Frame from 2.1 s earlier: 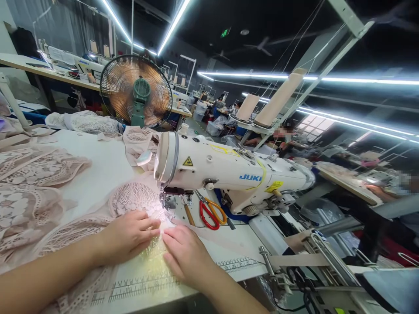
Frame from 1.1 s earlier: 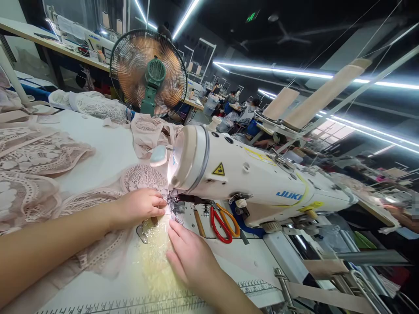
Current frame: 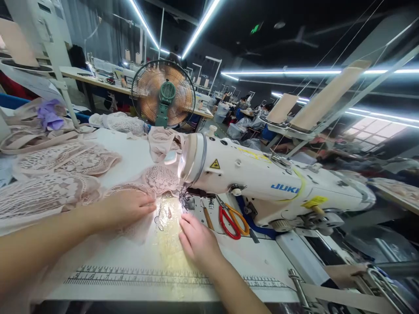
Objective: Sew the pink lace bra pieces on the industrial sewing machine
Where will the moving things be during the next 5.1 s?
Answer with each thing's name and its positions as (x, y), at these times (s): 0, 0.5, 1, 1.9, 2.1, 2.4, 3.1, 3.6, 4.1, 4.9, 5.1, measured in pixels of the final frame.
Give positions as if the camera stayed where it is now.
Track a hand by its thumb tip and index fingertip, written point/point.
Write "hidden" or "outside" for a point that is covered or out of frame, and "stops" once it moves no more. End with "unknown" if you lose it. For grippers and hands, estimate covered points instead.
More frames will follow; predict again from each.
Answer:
pink lace bra piece: (141, 188) (137, 235) (153, 227) (154, 227) (155, 234) (159, 236) (160, 233) (160, 231) (165, 217) (165, 210) (166, 206)
left hand: (140, 208)/(154, 211) (169, 188)/(159, 195) (158, 217)/(157, 219) (160, 215)/(174, 209) (157, 217)/(168, 215) (166, 218)/(167, 219) (173, 214)/(175, 210) (172, 209)/(177, 206) (165, 254)/(173, 227) (155, 214)/(163, 198) (154, 208)/(164, 193)
right hand: (182, 233)/(176, 219) (154, 253)/(166, 215) (179, 245)/(173, 232) (182, 250)/(172, 228) (182, 247)/(173, 236) (185, 247)/(176, 232) (185, 239)/(179, 219) (185, 233)/(179, 215) (183, 229)/(183, 231) (189, 236)/(181, 211) (189, 237)/(180, 207)

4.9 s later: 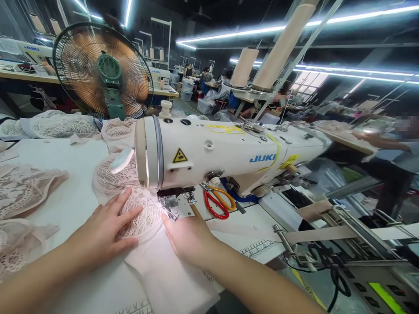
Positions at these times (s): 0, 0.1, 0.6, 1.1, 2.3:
pink lace bra piece: (144, 222) (144, 217) (144, 217) (148, 226) (136, 195)
left hand: (133, 232)/(139, 208) (130, 225)/(138, 202) (131, 206)/(141, 191) (136, 198)/(144, 196) (150, 249)/(165, 240)
right hand: (177, 242)/(163, 216) (178, 243)/(161, 212) (166, 234)/(163, 212) (177, 243)/(171, 230) (186, 248)/(184, 250)

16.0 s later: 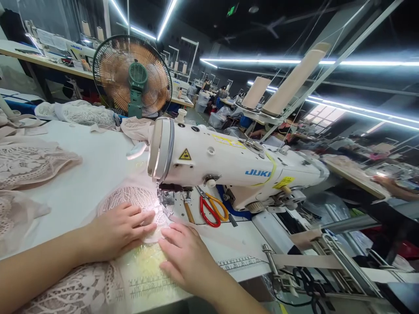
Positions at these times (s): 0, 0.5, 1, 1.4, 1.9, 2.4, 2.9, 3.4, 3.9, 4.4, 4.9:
pink lace bra piece: (115, 235) (115, 221) (115, 214) (108, 215) (104, 210) (108, 218) (112, 228) (128, 232) (128, 229) (132, 230) (133, 225)
left hand: (142, 236)/(157, 230) (143, 217)/(156, 218) (139, 224)/(157, 220) (143, 210)/(158, 206) (142, 198)/(154, 200) unknown
right hand: (160, 266)/(158, 247) (146, 259)/(148, 233) (150, 251)/(151, 232) (152, 250)/(152, 234) (154, 248)/(152, 232) (154, 247)/(152, 233) (111, 281)/(115, 251) (143, 249)/(149, 262) (147, 249)/(155, 259) (153, 241)/(159, 251) (153, 237)/(160, 245)

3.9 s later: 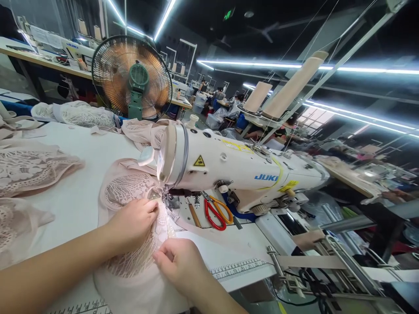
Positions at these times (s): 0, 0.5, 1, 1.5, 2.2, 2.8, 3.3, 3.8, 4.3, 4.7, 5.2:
pink lace bra piece: (136, 235) (139, 236) (140, 231) (143, 227) (144, 223) (147, 211) (149, 210) (153, 215) (144, 207) (144, 193) (142, 184)
right hand: (156, 256)/(166, 266) (161, 247)/(169, 257) (162, 243)/(170, 251) (169, 245)/(164, 244) (169, 234)/(168, 233) (161, 236)/(165, 210) (162, 237)/(166, 215) (174, 252)/(177, 246) (186, 272)/(186, 278) (177, 256)/(174, 256) (173, 241)/(172, 236)

